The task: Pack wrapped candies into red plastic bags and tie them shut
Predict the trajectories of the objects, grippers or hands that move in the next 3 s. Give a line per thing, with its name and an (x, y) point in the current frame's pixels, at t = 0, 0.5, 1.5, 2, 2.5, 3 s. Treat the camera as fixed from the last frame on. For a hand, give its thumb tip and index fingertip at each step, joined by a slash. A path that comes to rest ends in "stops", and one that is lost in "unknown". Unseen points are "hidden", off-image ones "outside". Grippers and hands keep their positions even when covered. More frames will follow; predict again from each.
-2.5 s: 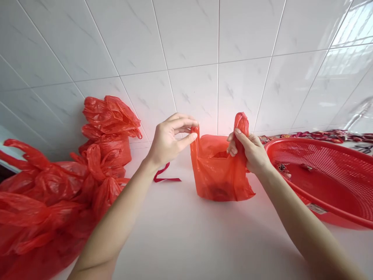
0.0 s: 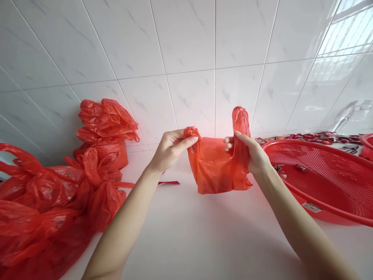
red plastic bag: (220, 169) (226, 188) (216, 181) (214, 177) (210, 177) (213, 173)
left hand: (199, 135)/(198, 145) (218, 140)/(216, 148) (217, 138)/(220, 151) (214, 141)/(214, 150) (197, 155)/(194, 157) (222, 154)/(219, 150)
right hand: (233, 130)/(234, 143) (214, 156)/(228, 162) (221, 158)/(216, 149) (222, 156)/(220, 160) (237, 167)/(246, 174) (223, 142)/(224, 149)

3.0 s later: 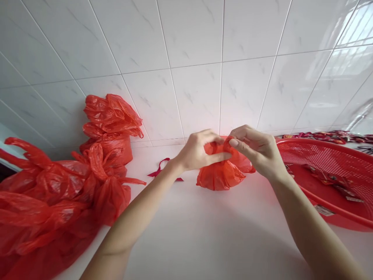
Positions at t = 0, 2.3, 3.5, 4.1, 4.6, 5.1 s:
red plastic bag: hidden (227, 155) (228, 153) (228, 167) (228, 171) (232, 174)
left hand: (228, 152)/(225, 147) (132, 127)/(134, 123) (218, 149)/(222, 142) (214, 166)/(224, 153) (213, 163)/(215, 154) (214, 171)/(214, 161)
right hand: (231, 140)/(231, 147) (235, 195)/(231, 193) (238, 179)/(242, 155) (240, 177)/(245, 154) (237, 176)/(236, 161) (245, 170)/(244, 173)

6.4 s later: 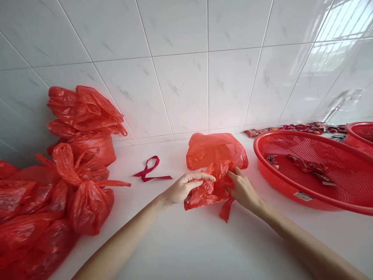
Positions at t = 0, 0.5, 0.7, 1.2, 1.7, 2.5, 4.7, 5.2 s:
red plastic bag: (212, 188) (216, 170) (224, 182) (220, 175) (221, 180) (221, 177) (233, 184) (232, 185)
left hand: (202, 180)/(212, 178) (185, 171)/(190, 157) (205, 178)/(212, 176) (193, 176)/(192, 187) (197, 191)/(208, 183) (192, 186)/(195, 198) (221, 206)/(225, 209) (220, 206)/(224, 210)
right hand: (229, 184)/(227, 184) (246, 178)/(235, 164) (241, 176)/(235, 173) (255, 183)/(247, 181) (238, 180)/(228, 168) (233, 177)/(240, 179) (286, 165)/(277, 162) unknown

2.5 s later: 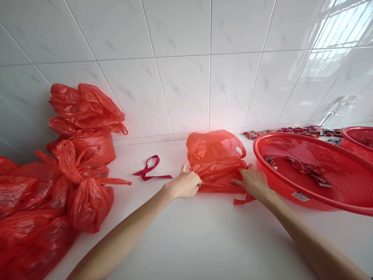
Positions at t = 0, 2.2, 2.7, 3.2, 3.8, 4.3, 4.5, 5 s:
red plastic bag: (220, 177) (233, 184) stops
bunch of red and dark candy packets: hidden (281, 162) (281, 162) (279, 164) (280, 159) (277, 163) (276, 165) (299, 177)
left hand: (193, 185)/(195, 197) (220, 206)/(224, 209) stops
right hand: (232, 178)/(240, 179) (284, 166)/(275, 163) unknown

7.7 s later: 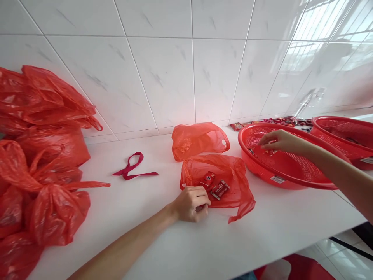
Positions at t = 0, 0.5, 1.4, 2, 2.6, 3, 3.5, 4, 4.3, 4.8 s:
red plastic bag: (217, 181) (217, 185) (216, 181) (210, 174) (190, 179) (185, 163) (188, 161) (185, 168) (190, 166) (192, 168)
small red-orange wrapped candy: (268, 150) (215, 180) (218, 181) hidden hidden hidden hidden hidden hidden hidden
left hand: (205, 203)/(209, 209) (205, 205)/(208, 209) (189, 176)/(191, 166) (167, 156)/(170, 154) (149, 151)/(150, 143) (125, 121)/(123, 114) (146, 122)/(149, 111) (201, 137)/(193, 148) (195, 129)/(195, 130) (204, 127)/(203, 118)
right hand: (260, 148)/(260, 149) (220, 177)/(221, 182) (252, 218)/(230, 178) (243, 165)/(250, 176) (218, 189)/(212, 166) (222, 143)/(229, 143) (215, 133)/(222, 137) (211, 128)/(214, 98) (220, 124)/(212, 102) (202, 129)/(213, 145)

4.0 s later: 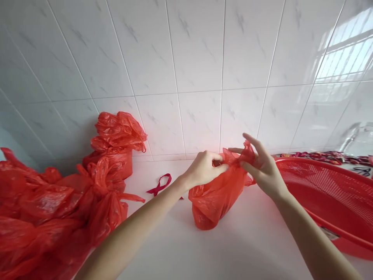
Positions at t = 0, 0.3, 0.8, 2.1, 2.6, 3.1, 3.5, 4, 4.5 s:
red plastic bag: (216, 194) (220, 193) (222, 195) (229, 189) (229, 190) (217, 194) (225, 190) (225, 188) (225, 203)
left hand: (231, 166)/(223, 175) (226, 159)/(225, 160) (234, 158)/(232, 150) (204, 170)/(205, 160) (195, 187)/(201, 186) (199, 159)/(198, 163) (200, 161)/(198, 152) (199, 157)/(201, 158) (218, 161)/(210, 162)
right hand: (241, 159)/(242, 135) (248, 156)/(240, 137) (233, 160)/(242, 175) (251, 143)/(254, 153) (250, 145)/(253, 153) (242, 149)/(247, 156) (237, 153)/(240, 160) (241, 149)/(243, 157) (231, 158)/(234, 167)

